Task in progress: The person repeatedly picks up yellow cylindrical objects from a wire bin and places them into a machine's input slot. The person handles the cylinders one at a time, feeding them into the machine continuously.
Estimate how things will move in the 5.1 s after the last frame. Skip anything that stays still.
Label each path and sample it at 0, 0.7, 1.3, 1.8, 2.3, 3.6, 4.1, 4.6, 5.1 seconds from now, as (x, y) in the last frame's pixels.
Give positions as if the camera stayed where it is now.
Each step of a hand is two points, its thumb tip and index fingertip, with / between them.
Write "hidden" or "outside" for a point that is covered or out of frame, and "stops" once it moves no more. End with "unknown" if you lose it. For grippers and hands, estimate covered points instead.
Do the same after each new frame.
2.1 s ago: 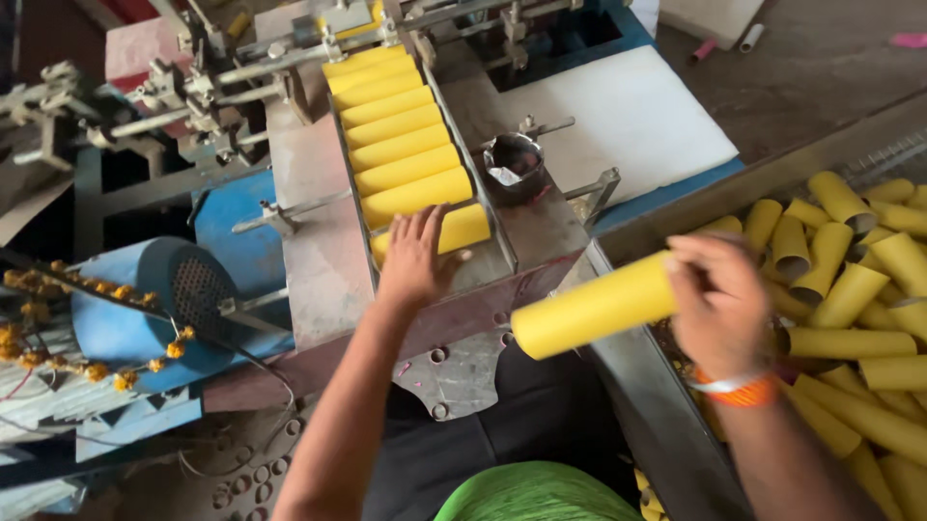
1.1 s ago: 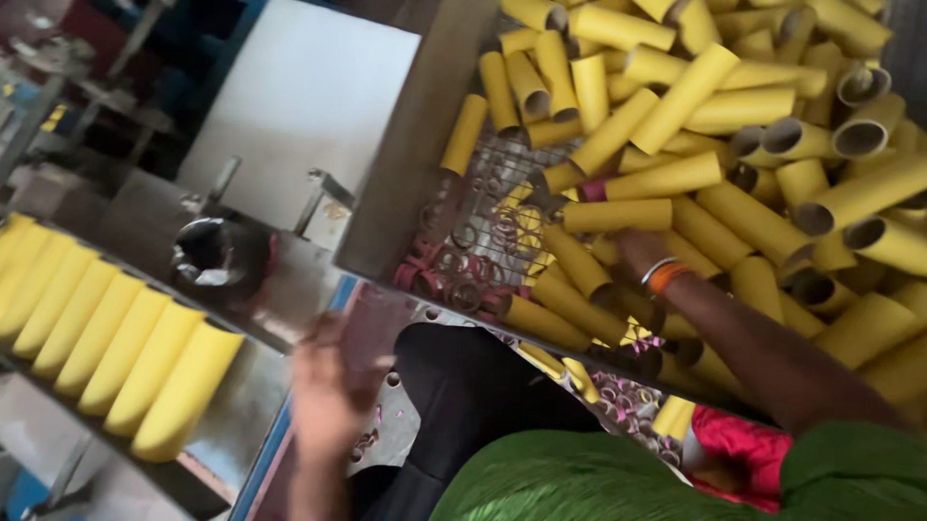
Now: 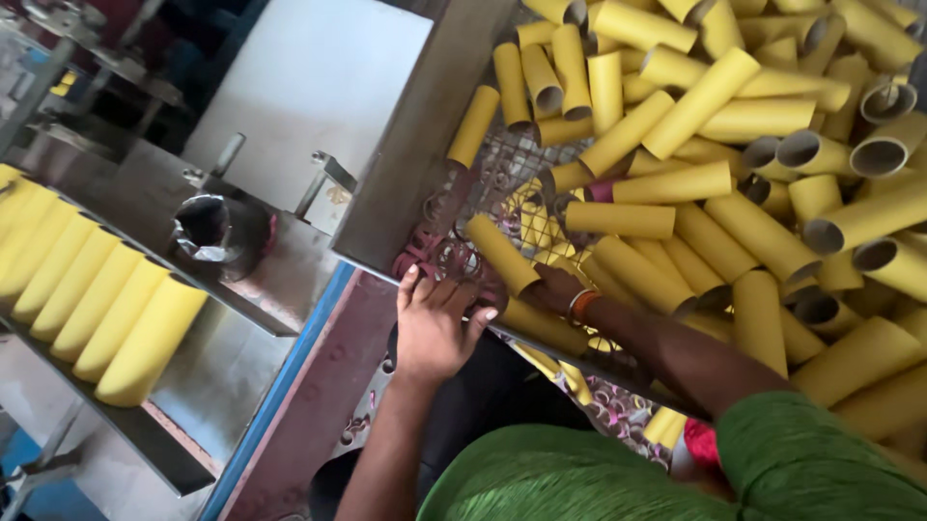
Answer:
yellow cardboard tube: (503, 253) (517, 265) (236, 341) (86, 321) stops
yellow cardboard tube: hidden (604, 233) (524, 305) (340, 373) (212, 361) (93, 334) stops
yellow cardboard tube: hidden hidden hidden hidden hidden (510, 172) (433, 235) (170, 366) (102, 331)
yellow cardboard tube: hidden hidden hidden hidden hidden hidden (494, 238) (361, 345) (334, 336)
left hand: (494, 310)/(477, 289) (490, 311)/(488, 241) (267, 356)/(207, 320) (398, 395)/(327, 335) (257, 372)/(193, 338) (405, 364)/(371, 326) (420, 370)/(365, 318) (206, 384)/(138, 354) (336, 400)/(271, 346)
right hand: (526, 290)/(535, 284) (558, 246)/(549, 245) (626, 185)/(574, 186) (329, 324)/(321, 305) (561, 214)/(563, 204) (560, 235)/(539, 213) (497, 218)/(485, 213) (344, 312)/(333, 319) (272, 360)/(253, 354)

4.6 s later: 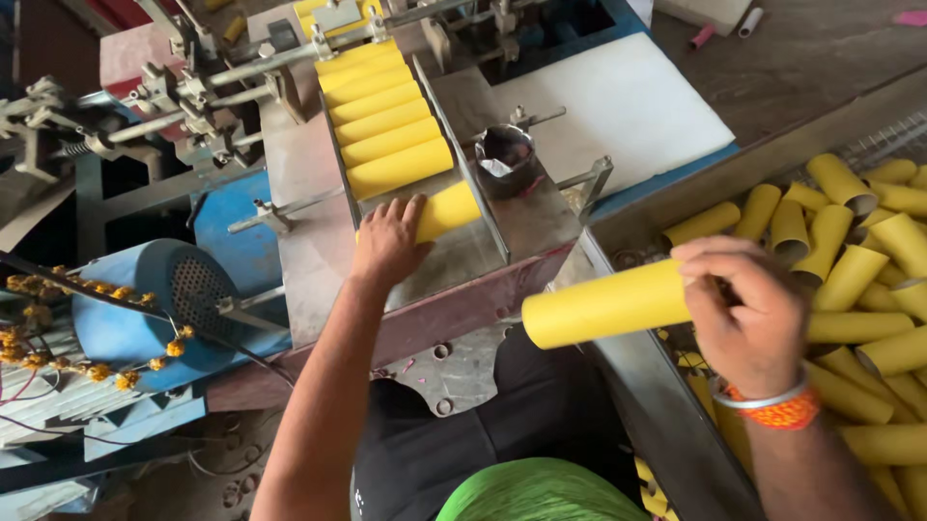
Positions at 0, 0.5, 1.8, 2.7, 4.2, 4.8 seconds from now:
yellow cardboard tube: (427, 217) (430, 163) stops
yellow cardboard tube: (608, 304) (548, 285) (400, 162) stops
yellow cardboard tube: hidden hidden (710, 285) (705, 303) (434, 201) (380, 119)
yellow cardboard tube: hidden hidden hidden (674, 304) (546, 249) (424, 212)
left hand: (433, 247)/(423, 194) (539, 328)/(535, 255) (644, 354)/(659, 299) (636, 341)/(647, 292) (442, 219)/(419, 176) (413, 222)/(417, 186)
right hand: (691, 268)/(690, 266) (592, 261)/(594, 247) (751, 315)/(757, 308) (674, 339)/(675, 319) (612, 239)/(623, 234) (676, 260)/(685, 250)

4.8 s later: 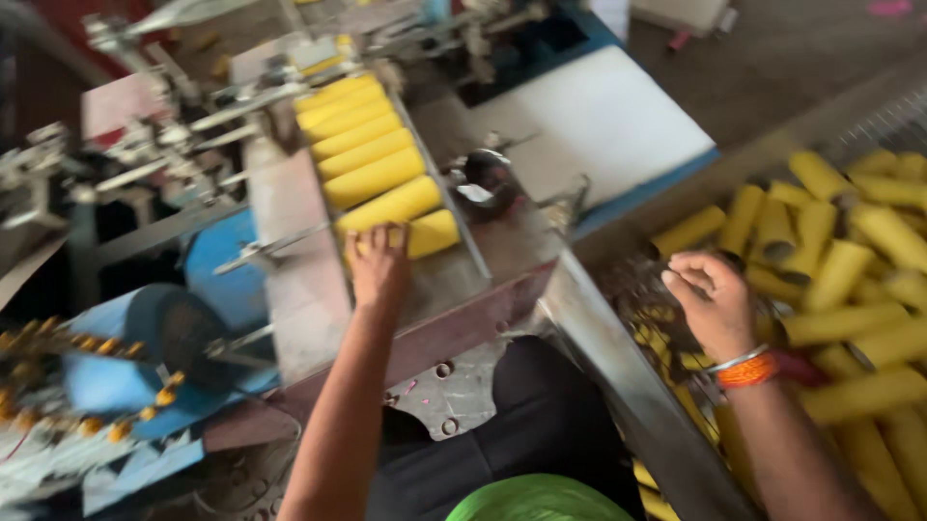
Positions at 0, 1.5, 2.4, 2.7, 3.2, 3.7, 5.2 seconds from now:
yellow cardboard tube: (410, 240) (379, 169) (379, 169) (379, 169) (379, 169) (379, 169) hidden
pair of yellow cardboard tubes: hidden (725, 264) (417, 240) (414, 237) (400, 213) (377, 187) (377, 187)
pair of yellow cardboard tubes: hidden hidden hidden hidden hidden (795, 311) (417, 238)
left hand: (399, 252)/(401, 216) (696, 359)/(690, 256) (440, 274)/(405, 191) (439, 264)/(412, 183) (424, 252)/(420, 182) (630, 322)/(653, 294) (443, 285)/(428, 194)
right hand: (664, 276)/(672, 265) (781, 256)/(770, 237) (449, 212)/(454, 214) (502, 216)/(500, 201) (731, 358)/(734, 337) (754, 328)/(772, 313) (454, 210)/(458, 227)

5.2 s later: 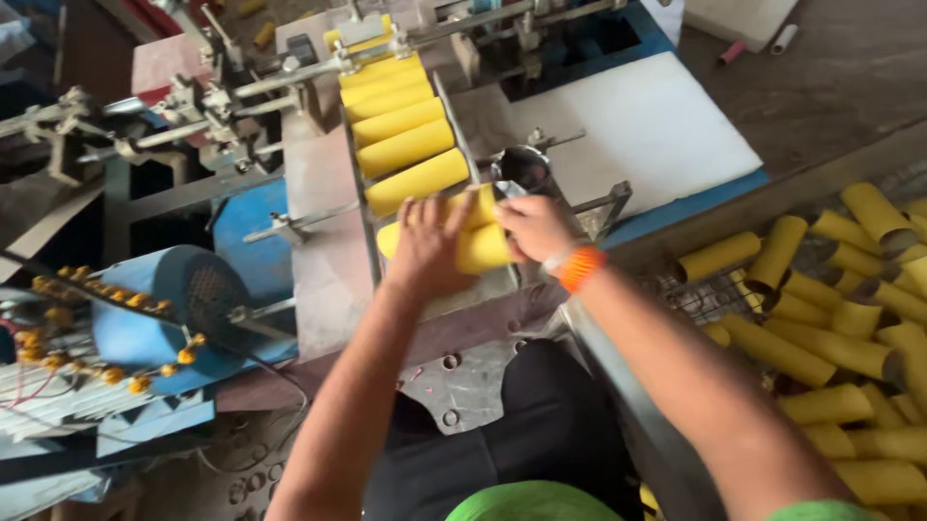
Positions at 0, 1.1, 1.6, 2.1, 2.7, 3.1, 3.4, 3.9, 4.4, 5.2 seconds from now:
pair of yellow cardboard tubes: (452, 233) (423, 183) (423, 183) (423, 183) (423, 183) (423, 183) hidden hidden hidden hidden
pair of yellow cardboard tubes: hidden (822, 344) (795, 344) (685, 244) (451, 240) (415, 196) stops
pair of yellow cardboard tubes: hidden hidden hidden hidden hidden (726, 376) (726, 376) (703, 369) (711, 387) (434, 256)
left hand: (471, 283)/(467, 190) (727, 392)/(726, 354) (724, 394)/(720, 354) (666, 359)/(649, 253) (456, 291)/(442, 218) (673, 341)/(688, 311) (701, 361)/(700, 340) (711, 363)/(703, 334) (708, 368)/(708, 330) (456, 281)/(443, 221)
right hand: (491, 209)/(492, 226) (818, 389)/(863, 370) (847, 337)/(866, 320) (773, 234)/(803, 199) (661, 249)/(665, 235) (774, 387)/(780, 374) (717, 387)/(727, 358) (697, 349)/(711, 323) (722, 370)/(723, 352) (460, 260)/(466, 249)

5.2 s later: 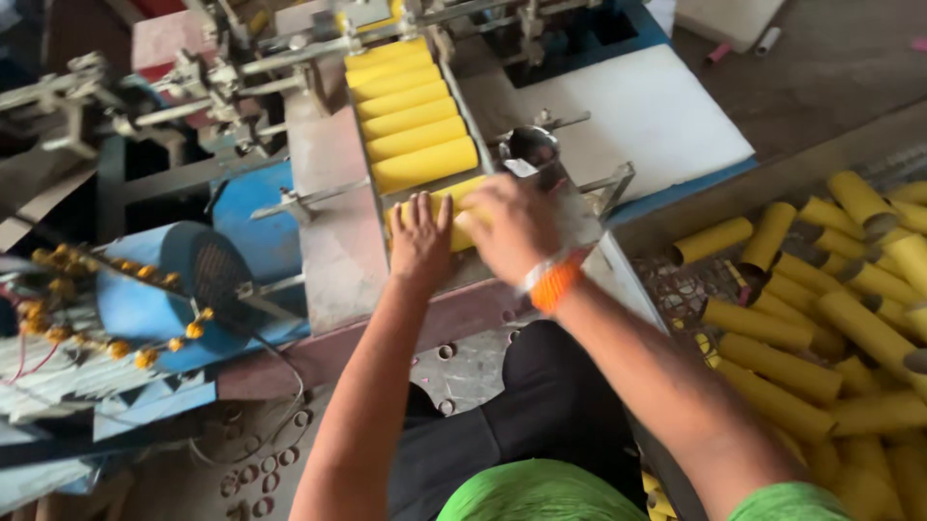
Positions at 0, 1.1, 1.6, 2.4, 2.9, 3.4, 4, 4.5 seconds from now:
pair of yellow cardboard tubes: (442, 217) (420, 162) (420, 162) (420, 162) (420, 162) hidden hidden hidden
pair of yellow cardboard tubes: hidden hidden (747, 333) (513, 210) (436, 210) (434, 168) stops
pair of yellow cardboard tubes: hidden hidden hidden hidden hidden (753, 393) (694, 421) (619, 360)
left hand: (459, 248)/(449, 187) (717, 324)/(724, 292) (718, 328)/(721, 305) (534, 261)/(530, 214) (420, 247)/(420, 216) (717, 368)/(725, 329) (719, 360)/(720, 338) (709, 374)/(716, 349)
right hand: (469, 219)/(474, 208) (803, 328)/(832, 294) (784, 345)/(809, 328) (571, 186)/(576, 153) (637, 233)/(648, 219) (782, 419)/(799, 407) (710, 374)/(699, 355) (687, 402)/(666, 389)

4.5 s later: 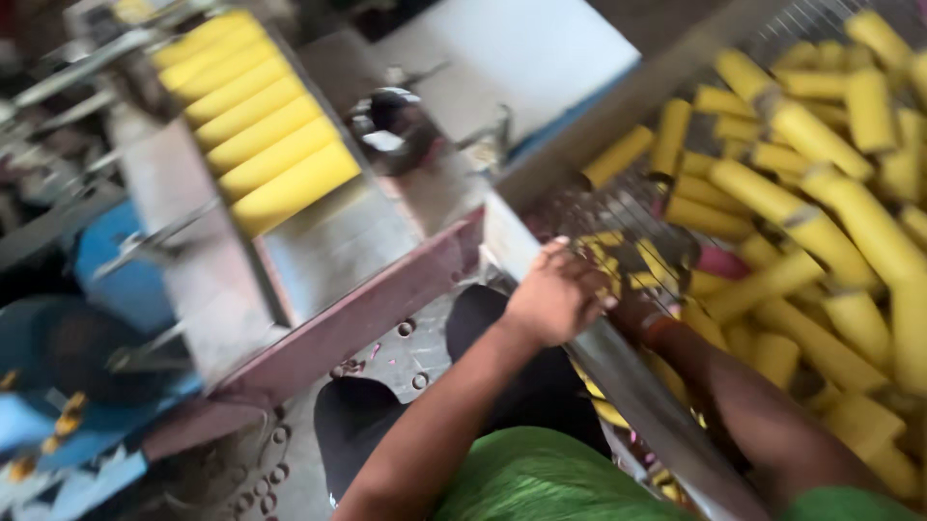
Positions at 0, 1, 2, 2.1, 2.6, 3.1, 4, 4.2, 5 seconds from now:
pair of yellow cardboard tubes: (539, 310) (327, 230) (271, 183) (271, 183) (271, 183) (271, 183) (271, 183) (271, 183) hidden
yellow cardboard tube: hidden hidden (618, 334) (618, 334) (623, 346) (666, 199) (291, 200) stops
yellow cardboard tube: (622, 359) (622, 359) (622, 359) (622, 359) (622, 359) (665, 274) (325, 279) (328, 264) (348, 202)
left hand: (604, 307)/(605, 281) (344, 264)/(322, 229) (613, 297)/(610, 275) (612, 297)/(609, 271) (612, 298)/(599, 286) (572, 290)/(566, 234) (289, 269)/(277, 227) (351, 289)/(322, 240) (576, 319)/(572, 262)
right hand: (621, 324)/(601, 317) (378, 175)/(382, 161) (639, 347)/(628, 336) (639, 343)/(634, 331) (610, 310)/(587, 299) (752, 225)/(746, 210) (364, 199)/(354, 186) (381, 208)/(376, 188) (655, 323)/(663, 286)

